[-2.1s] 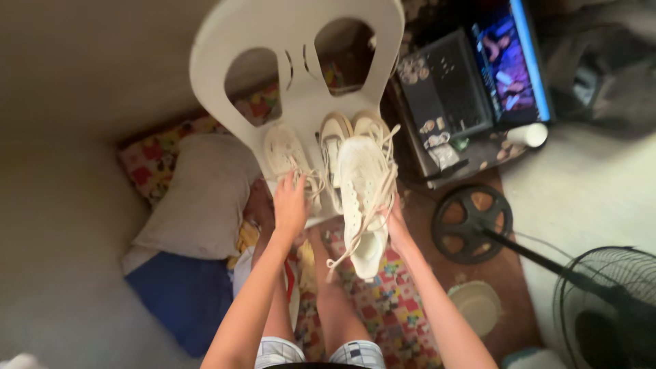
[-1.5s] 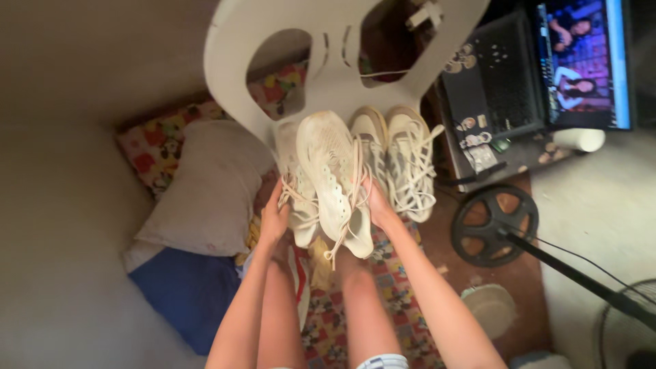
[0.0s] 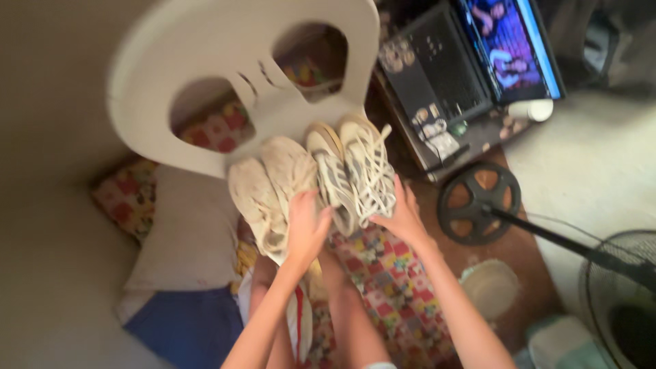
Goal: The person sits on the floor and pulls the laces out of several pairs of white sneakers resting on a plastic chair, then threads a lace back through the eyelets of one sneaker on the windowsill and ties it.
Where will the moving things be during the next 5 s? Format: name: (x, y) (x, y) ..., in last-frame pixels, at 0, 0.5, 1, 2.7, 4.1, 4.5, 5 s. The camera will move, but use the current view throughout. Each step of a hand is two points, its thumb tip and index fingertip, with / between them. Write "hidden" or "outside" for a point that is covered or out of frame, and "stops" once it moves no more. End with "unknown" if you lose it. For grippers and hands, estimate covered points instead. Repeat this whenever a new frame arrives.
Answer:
white shoelace: (333, 184) (331, 187) (333, 224) (310, 169) (315, 194) (315, 200) (313, 215)
white shoelace: (370, 174) (370, 174) (370, 174) (370, 174) (370, 174) (370, 174) (351, 189)
left hand: (329, 209)/(312, 189) (361, 200)/(349, 180) (346, 220)/(340, 201) unknown
right hand: (375, 217)/(397, 178) (384, 195)/(386, 178) (353, 230)/(345, 232) (417, 243)/(413, 267) (325, 225)/(331, 217) (325, 236)/(339, 220) (359, 212)/(362, 207)

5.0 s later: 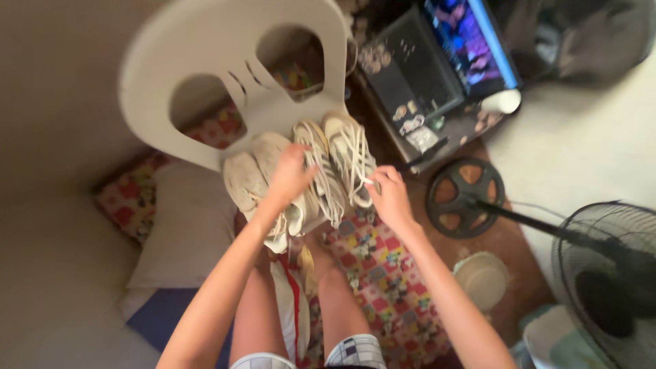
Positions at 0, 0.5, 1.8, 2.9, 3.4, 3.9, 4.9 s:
white shoelace: (357, 164) (465, 155) (276, 80) (185, 120) (262, 185) (385, 236) (354, 158)
left hand: (322, 160)/(313, 141) (410, 182)/(385, 167) unknown
right hand: (366, 185)/(369, 180) (565, 188)/(550, 189) (401, 222)/(429, 233) (423, 224)/(436, 236) (375, 226)/(395, 255) (371, 206)/(363, 213) (365, 195)/(369, 193)

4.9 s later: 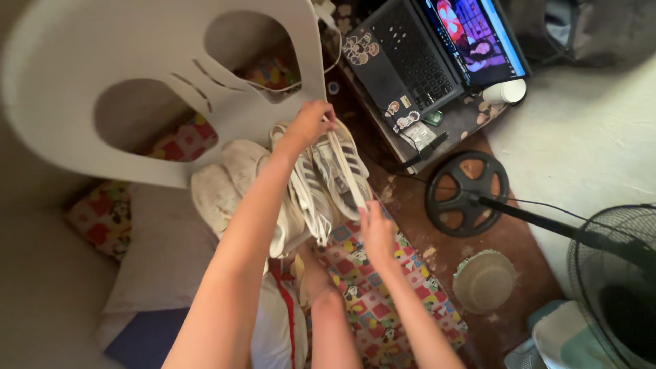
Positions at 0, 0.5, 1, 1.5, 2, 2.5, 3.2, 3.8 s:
white shoelace: (345, 169) (341, 174) (338, 181) stops
beige shoelace: hidden hidden (261, 201) (241, 235) hidden hidden hidden outside
left hand: (345, 124)/(339, 115) (331, 123)/(330, 113) (271, 211)/(262, 197) (264, 218)/(262, 209) unknown
right hand: (361, 210)/(365, 206) (349, 219)/(362, 206) (278, 223)/(280, 221) (301, 200)/(285, 183) (357, 200)/(358, 225) (438, 302)/(432, 303) (293, 210)/(273, 199) (339, 254)/(299, 235)

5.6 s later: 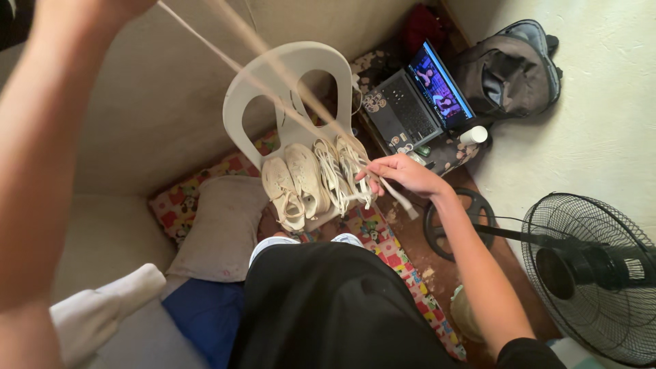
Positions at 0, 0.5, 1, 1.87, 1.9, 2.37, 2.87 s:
beige shoelace: (277, 87) (264, 104) (312, 121) (309, 182) (308, 182) (304, 172) (306, 172)
right hand: (372, 167)/(360, 181) (381, 175)/(377, 187) (385, 180)/(387, 195) (317, 202)/(322, 200) (317, 204)/(321, 201) (308, 205)/(313, 197) (307, 206)/(309, 187)

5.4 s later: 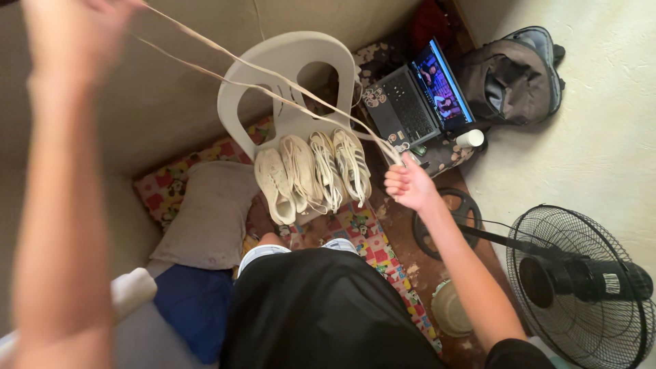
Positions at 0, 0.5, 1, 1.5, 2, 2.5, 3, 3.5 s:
beige shoelace: (277, 84) (334, 167) (291, 189) (281, 193) (280, 190) (273, 183) stops
left hand: (152, 14)/(144, 17) (341, 186)/(337, 181) (280, 145)/(284, 153) (276, 147)/(274, 150) (271, 145)/(261, 143) outside outside outside
right hand: (401, 152)/(405, 175) (336, 149)/(331, 159) (298, 207)/(301, 197) (290, 222)/(293, 221) (290, 224)/(296, 212) (247, 103)/(245, 91) outside outside

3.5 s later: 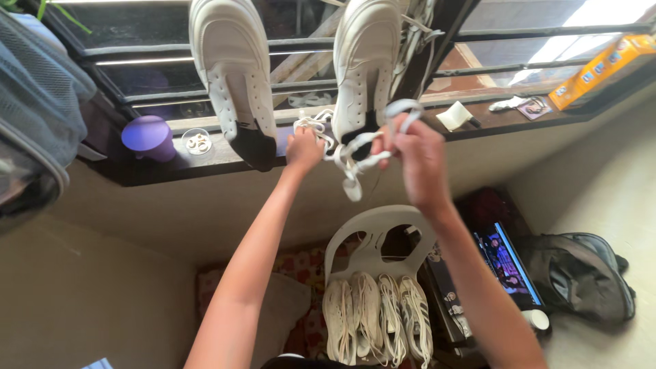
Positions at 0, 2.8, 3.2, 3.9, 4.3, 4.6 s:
bright white shoelace: (364, 154) (385, 172) (384, 158) (397, 193) (415, 250) (400, 225)
right hand: (396, 134)/(390, 148) (450, 245)/(443, 255) (455, 255)/(452, 267) (459, 210)/(458, 234) (400, 231)/(404, 236) (410, 221)/(413, 231)

